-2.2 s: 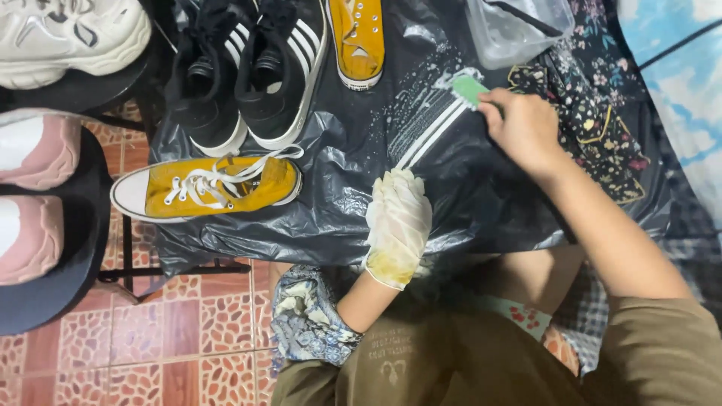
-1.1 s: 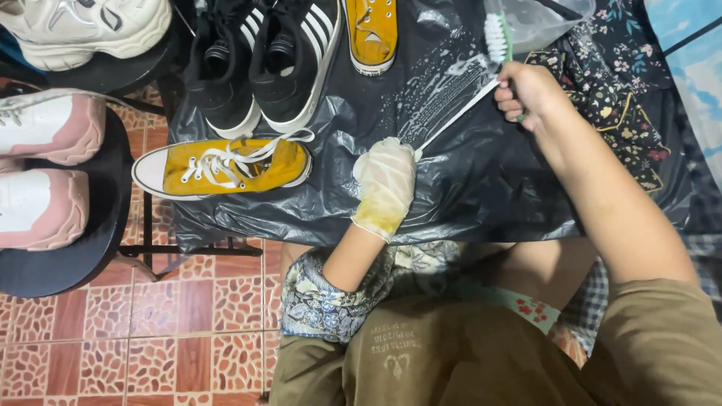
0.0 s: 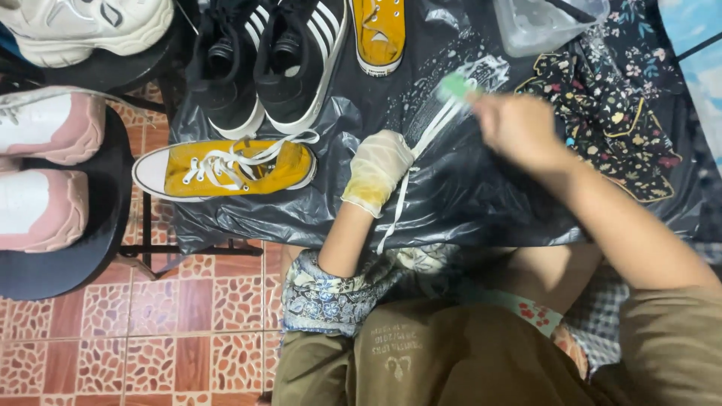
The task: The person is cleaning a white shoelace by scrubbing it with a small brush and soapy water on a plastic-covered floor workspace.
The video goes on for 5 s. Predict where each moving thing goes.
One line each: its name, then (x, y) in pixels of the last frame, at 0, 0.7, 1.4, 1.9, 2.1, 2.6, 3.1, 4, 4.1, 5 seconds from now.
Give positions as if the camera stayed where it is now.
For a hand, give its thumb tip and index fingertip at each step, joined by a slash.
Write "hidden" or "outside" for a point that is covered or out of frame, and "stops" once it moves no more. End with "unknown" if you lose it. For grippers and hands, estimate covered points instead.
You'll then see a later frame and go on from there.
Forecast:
green scrub brush: (467, 94) (491, 79) (493, 77) (509, 74) (503, 80) (503, 80) (503, 80) (503, 80) (503, 80) (509, 78)
white shoelace: (424, 144) (430, 134) (428, 134) (446, 111) (451, 106) (431, 114) (397, 149) (463, 159) (462, 149) (390, 124)
left hand: (403, 145)/(398, 153) (387, 144)/(392, 147) (404, 139)/(398, 152) (456, 132)/(408, 114) (436, 128)/(430, 129) (365, 28)/(373, 59) (213, 47)/(224, 51) (415, 138)/(405, 92) (410, 135)/(409, 138) (362, 144)/(346, 143)
right hand: (476, 109)/(480, 110) (494, 95)/(505, 96) (502, 88)/(495, 82) (504, 89)/(503, 70) (485, 110)/(484, 105) (450, 123)/(453, 142) (499, 204)/(516, 226) (422, 127)/(411, 136) (419, 132)/(424, 144) (532, 87)/(537, 89)

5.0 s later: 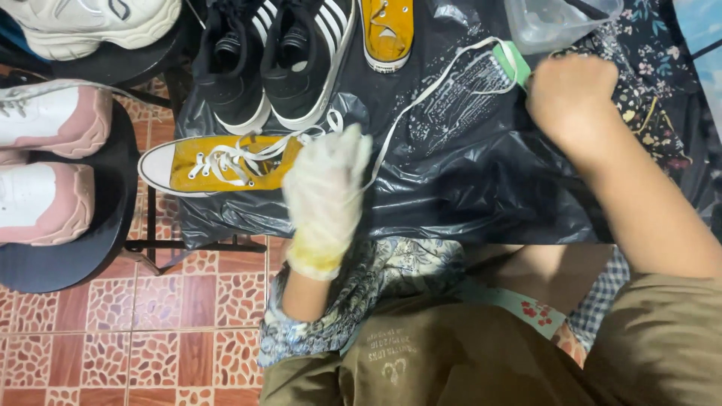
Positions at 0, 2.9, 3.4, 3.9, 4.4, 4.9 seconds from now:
green scrub brush: (521, 74) hidden (489, 80) (455, 120) (491, 84) (512, 61)
white shoelace: (400, 120) (425, 127) (420, 139) (415, 155) stops
left hand: (371, 140)/(355, 139) (424, 154)/(414, 142) (430, 168)/(417, 154) (407, 178)/(407, 179) (400, 176)/(401, 182) (395, 173)/(392, 194)

